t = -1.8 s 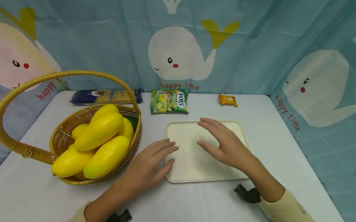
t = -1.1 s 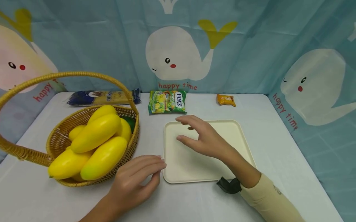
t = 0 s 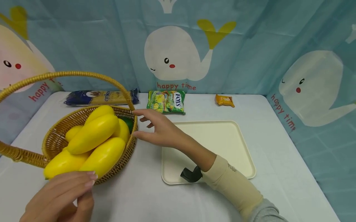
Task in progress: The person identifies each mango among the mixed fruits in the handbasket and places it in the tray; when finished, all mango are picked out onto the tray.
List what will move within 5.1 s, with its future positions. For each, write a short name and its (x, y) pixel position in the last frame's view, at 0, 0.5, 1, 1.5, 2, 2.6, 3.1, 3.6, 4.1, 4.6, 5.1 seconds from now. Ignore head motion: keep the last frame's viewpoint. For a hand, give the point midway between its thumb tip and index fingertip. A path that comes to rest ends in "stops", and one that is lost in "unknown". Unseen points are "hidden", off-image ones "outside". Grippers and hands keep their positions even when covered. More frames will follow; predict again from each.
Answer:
yellow mango: (94, 134) (94, 134) (94, 134) (95, 133) (92, 133) (96, 128) (104, 120) (131, 115) (154, 113) (168, 125) (169, 126)
right hand: (128, 124) (113, 123) (105, 123) (98, 126) (100, 127) (105, 123) (114, 116) (136, 104) (151, 100) (162, 112) (164, 113)

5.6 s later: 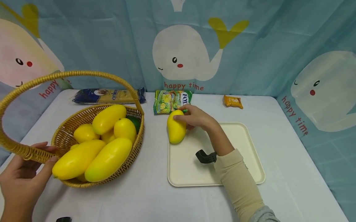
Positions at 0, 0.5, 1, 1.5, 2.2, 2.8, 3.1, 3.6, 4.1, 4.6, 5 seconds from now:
yellow mango: (109, 160) (109, 160) (109, 160) (109, 160) (107, 160) (108, 161) (109, 157) (118, 144) (134, 126) (136, 126) (143, 125)
right hand: (172, 114) (173, 115) (161, 112) (102, 162) (102, 158) (112, 154) (114, 155) (119, 141) (130, 120) (130, 120) (136, 117)

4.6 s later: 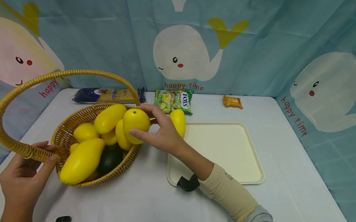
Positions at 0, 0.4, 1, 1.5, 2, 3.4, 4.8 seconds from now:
yellow mango: (136, 126) (143, 125) (169, 119) (186, 116) (194, 122) (195, 125) (196, 125)
right hand: (131, 120) (137, 117) (165, 108) (182, 103) (190, 110) (192, 112) (88, 156)

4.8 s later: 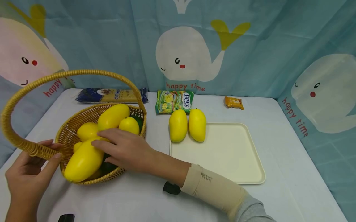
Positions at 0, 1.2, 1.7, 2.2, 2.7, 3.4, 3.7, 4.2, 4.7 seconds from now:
yellow mango: (85, 160) (83, 162) (84, 161) (83, 159) (90, 155) (119, 139) (129, 135) (149, 127) (163, 123)
right hand: (92, 154) (81, 161) (83, 160) (83, 160) (89, 158) (121, 131) (129, 127) (149, 121) (164, 115)

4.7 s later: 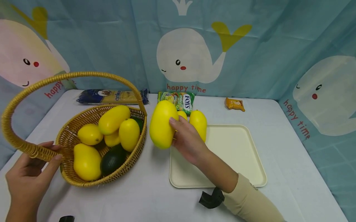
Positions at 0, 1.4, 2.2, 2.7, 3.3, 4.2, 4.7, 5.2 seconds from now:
yellow mango: (164, 125) (217, 114) (217, 128) stops
right hand: (164, 117) (218, 108) (217, 121) (216, 120) (216, 120) (216, 119) (218, 119) (221, 113)

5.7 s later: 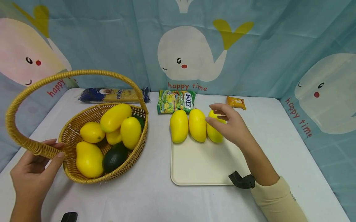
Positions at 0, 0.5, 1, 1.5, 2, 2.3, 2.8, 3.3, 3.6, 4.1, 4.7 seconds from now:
yellow mango: (131, 133) (131, 133) (131, 133) (129, 132) (129, 132) (130, 131) (130, 128) (134, 126) (139, 125) (147, 124) (158, 122)
right hand: (205, 113) (159, 126) (131, 130) (125, 132) (126, 131) (126, 131) (126, 127) (134, 122) (140, 118) (148, 115) (158, 114)

